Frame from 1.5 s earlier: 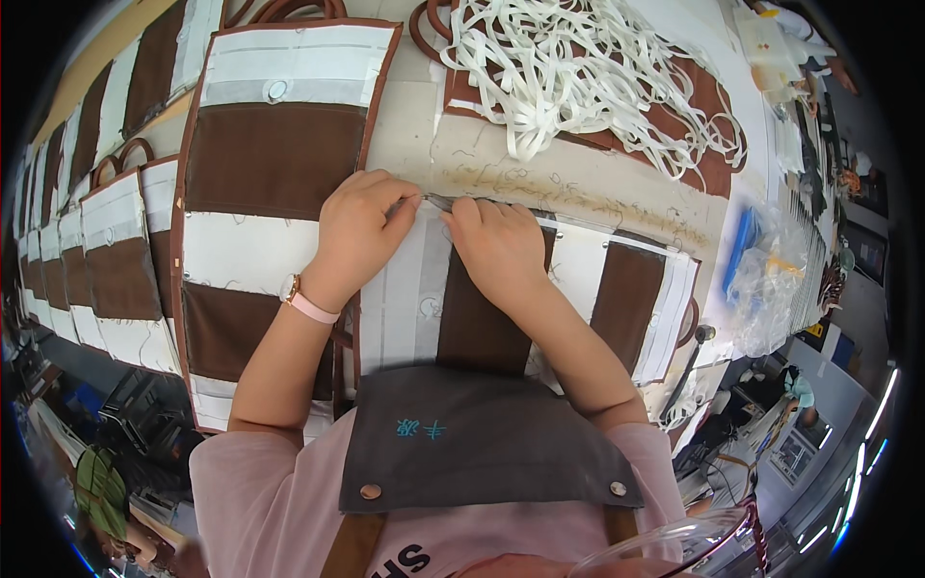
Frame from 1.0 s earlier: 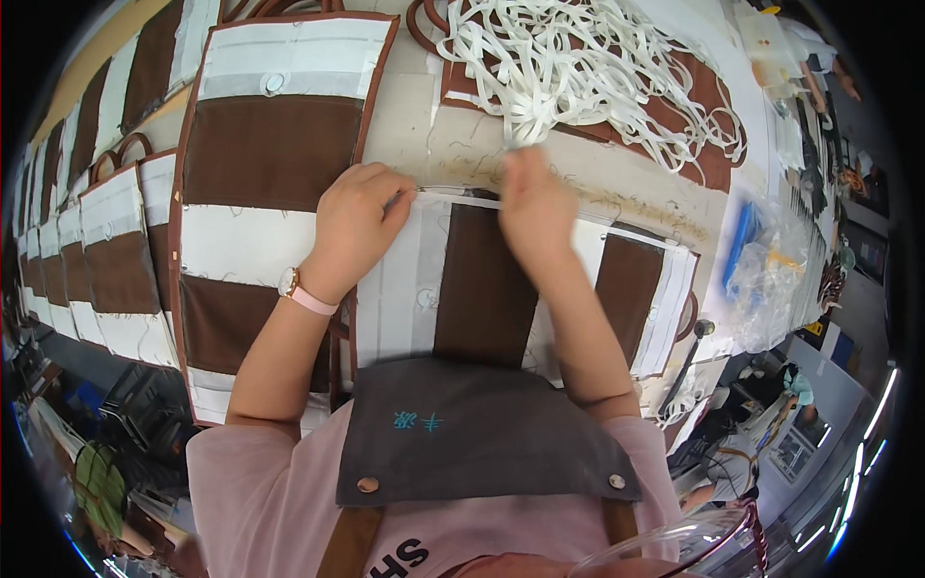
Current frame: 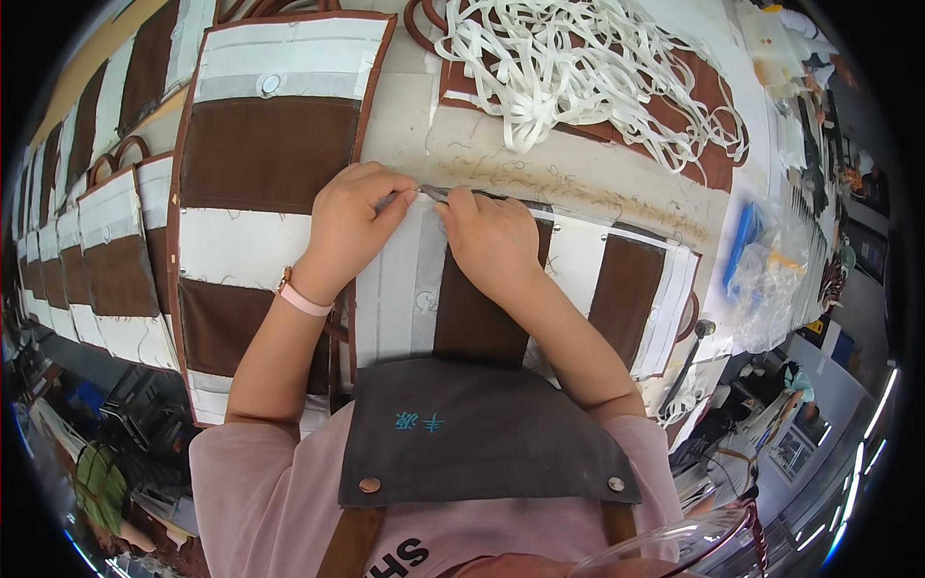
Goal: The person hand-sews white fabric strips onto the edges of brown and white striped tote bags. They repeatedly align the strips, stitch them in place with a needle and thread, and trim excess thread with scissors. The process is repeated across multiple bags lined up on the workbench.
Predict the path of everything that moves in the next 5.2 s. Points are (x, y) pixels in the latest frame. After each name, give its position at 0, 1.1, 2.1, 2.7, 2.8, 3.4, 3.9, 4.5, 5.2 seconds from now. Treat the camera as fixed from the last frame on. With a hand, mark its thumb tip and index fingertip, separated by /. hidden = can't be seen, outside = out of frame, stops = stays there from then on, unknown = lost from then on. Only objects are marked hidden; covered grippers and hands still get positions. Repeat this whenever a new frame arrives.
thread snips with cord: (441, 197) (456, 248) (468, 244) (466, 239) (466, 239) (466, 234) (462, 233) (469, 242) (477, 252)
left hand: (406, 195)/(407, 190) (420, 235)/(415, 248) (423, 237)/(417, 255) (425, 242)/(418, 254) (425, 242)/(418, 253) (426, 243)/(418, 253) (426, 243)/(419, 253) (423, 262)/(425, 263) (429, 245)/(420, 261)
right hand: (439, 212)/(460, 216) (450, 262)/(467, 279) (464, 261)/(487, 263) (471, 257)/(493, 256) (472, 257)/(494, 257) (507, 259)/(501, 236) (508, 258)/(498, 233) (491, 257)/(502, 259) (471, 269)/(503, 279)

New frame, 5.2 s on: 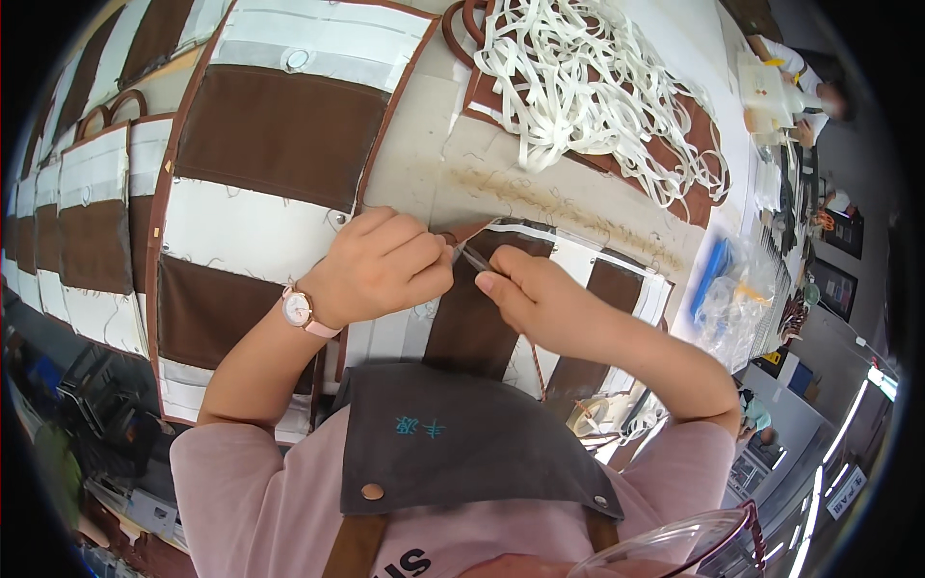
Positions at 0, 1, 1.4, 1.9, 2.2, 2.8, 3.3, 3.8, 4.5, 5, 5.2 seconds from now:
thread snips with cord: (481, 263) (476, 261) (497, 267) (588, 312) (635, 417) hidden hidden hidden hidden hidden hidden
left hand: (436, 251)/(428, 265) (437, 251)/(433, 263) (433, 254)/(434, 260) (422, 209)/(425, 195) (418, 197)/(422, 189) (409, 191)/(411, 191) (398, 250)/(416, 218) (401, 250)/(412, 202) (400, 255)/(409, 199) (399, 241)/(413, 206) (396, 239)/(408, 207)
right hand: (475, 279)/(502, 291) (478, 260)/(483, 297) (492, 239)/(484, 283) (596, 322)/(587, 331) (646, 388)/(647, 394) (446, 208)/(444, 196) (430, 208)/(432, 193) (427, 201)/(428, 192) (420, 203)/(416, 193) (430, 212)/(430, 201) (425, 219)/(425, 210)

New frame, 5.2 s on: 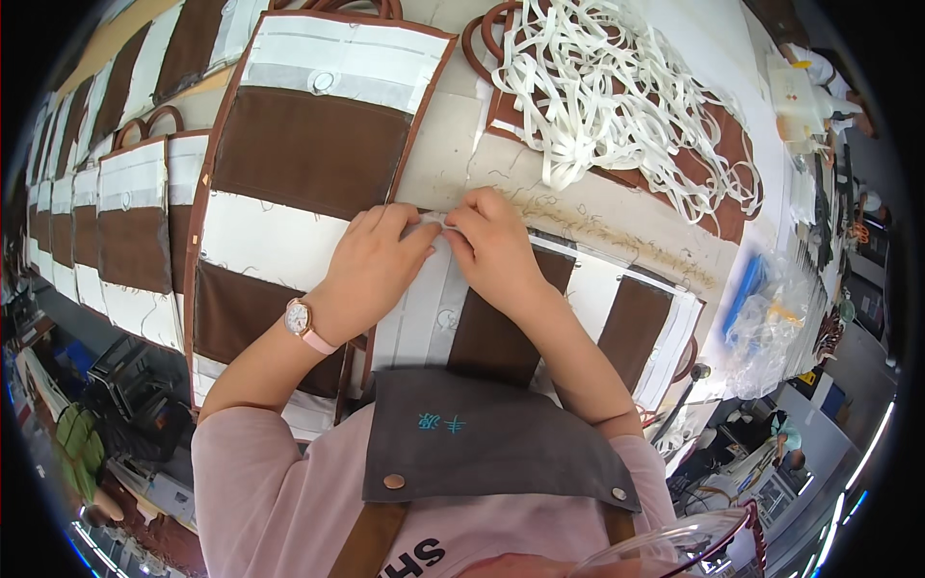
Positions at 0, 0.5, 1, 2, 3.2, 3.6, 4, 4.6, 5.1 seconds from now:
left hand: (424, 254)/(436, 223) (424, 261)/(433, 220) (417, 261)/(425, 225) (389, 251)/(426, 215) (392, 256)/(411, 216) (429, 271)/(442, 219) (436, 267)/(453, 221) (436, 268)/(444, 220) (435, 265)/(441, 214)
right hand: (453, 234)/(452, 226) (450, 221)/(443, 209) (454, 240)/(444, 218) (459, 238)/(458, 217) (457, 252)/(437, 222) (482, 232)/(483, 206) (465, 219)/(466, 211) (472, 242)/(456, 222) (466, 244)/(451, 225)

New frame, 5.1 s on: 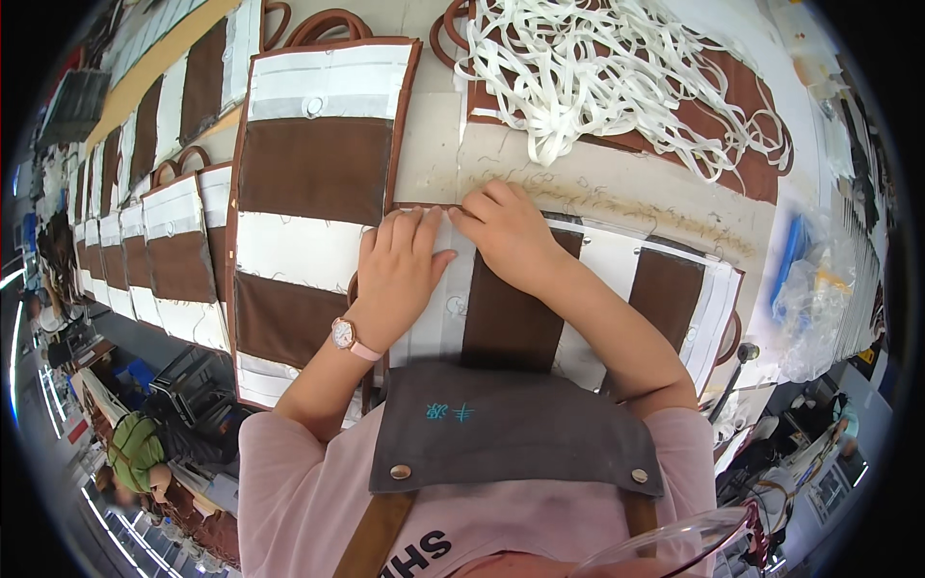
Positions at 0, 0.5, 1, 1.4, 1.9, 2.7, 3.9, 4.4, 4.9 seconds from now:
left hand: (448, 256)/(443, 206) (451, 254)/(446, 204) (481, 271)/(479, 217) (486, 266)/(480, 215) (476, 254)/(466, 209) (500, 268)/(501, 222) (495, 257)/(493, 210) (514, 278)/(518, 229) (515, 277)/(513, 225)
right hand: (475, 233)/(457, 216) (473, 230)/(460, 217) (500, 213)/(497, 202) (502, 226)/(493, 213) (504, 231)/(489, 212) (527, 221)/(522, 207) (525, 242)/(514, 220) (543, 227)/(546, 213) (522, 217)/(520, 210)

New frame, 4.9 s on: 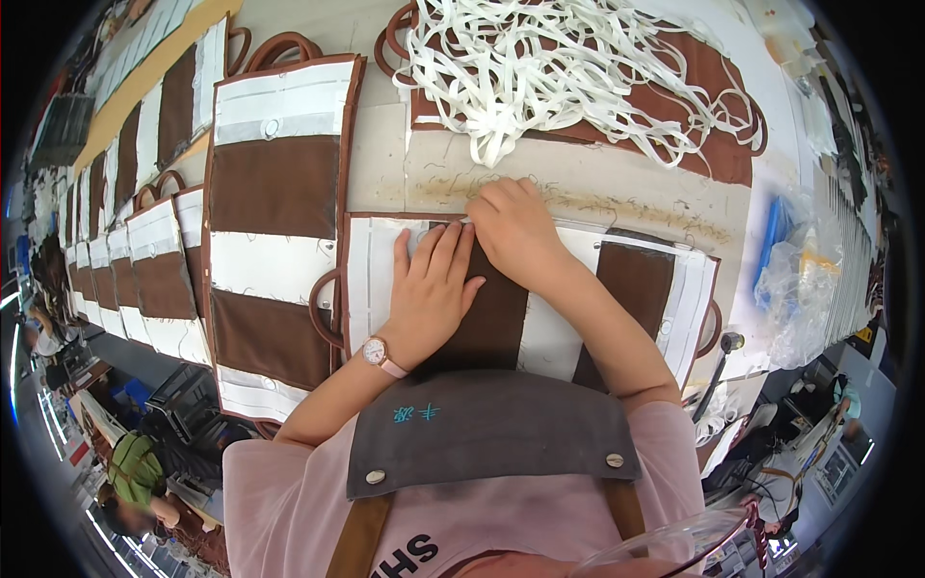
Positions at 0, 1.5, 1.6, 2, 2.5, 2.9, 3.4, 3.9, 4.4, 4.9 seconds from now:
left hand: (475, 280)/(468, 229) (485, 279)/(480, 226) (485, 278)/(480, 225) (477, 281)/(472, 228) (473, 281)/(466, 228) (471, 282)/(459, 229) (469, 279)/(454, 227) (453, 263)/(447, 216) (490, 285)/(490, 231) (493, 283)/(490, 230)
right hand: (477, 220)/(475, 214) (508, 224)/(506, 211) (506, 224)/(503, 211) (496, 223)/(488, 213) (491, 237)/(482, 232) (481, 248)/(472, 230) (480, 256)/(471, 236) (475, 252)/(472, 237) (513, 228)/(514, 218) (521, 245)/(517, 235)

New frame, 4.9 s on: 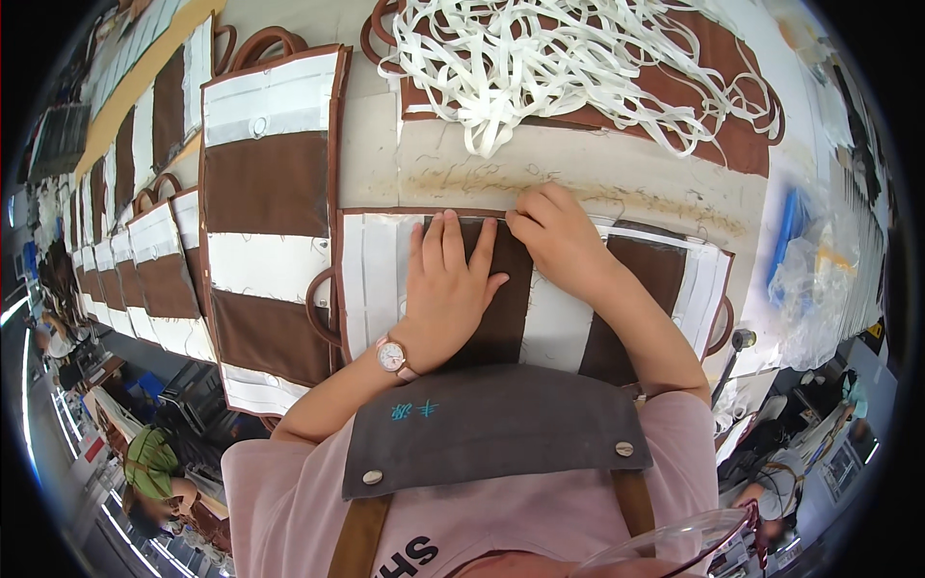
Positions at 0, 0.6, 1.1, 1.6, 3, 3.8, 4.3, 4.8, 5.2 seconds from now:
left hand: (495, 276)/(490, 222) (493, 280)/(475, 218) (448, 260)/(444, 209) (517, 287)/(521, 228) (516, 274)/(513, 220) (519, 271)/(523, 220) (520, 285)/(531, 238) (540, 274)/(551, 225) (526, 257)/(544, 219)
right hand: (523, 236)/(518, 227) (520, 237)/(509, 221) (515, 240)/(495, 216) (531, 223)/(529, 212) (541, 237)/(525, 209) (542, 257)/(534, 240) (544, 245)/(536, 228) (576, 238)/(569, 227) (575, 248)/(569, 233)

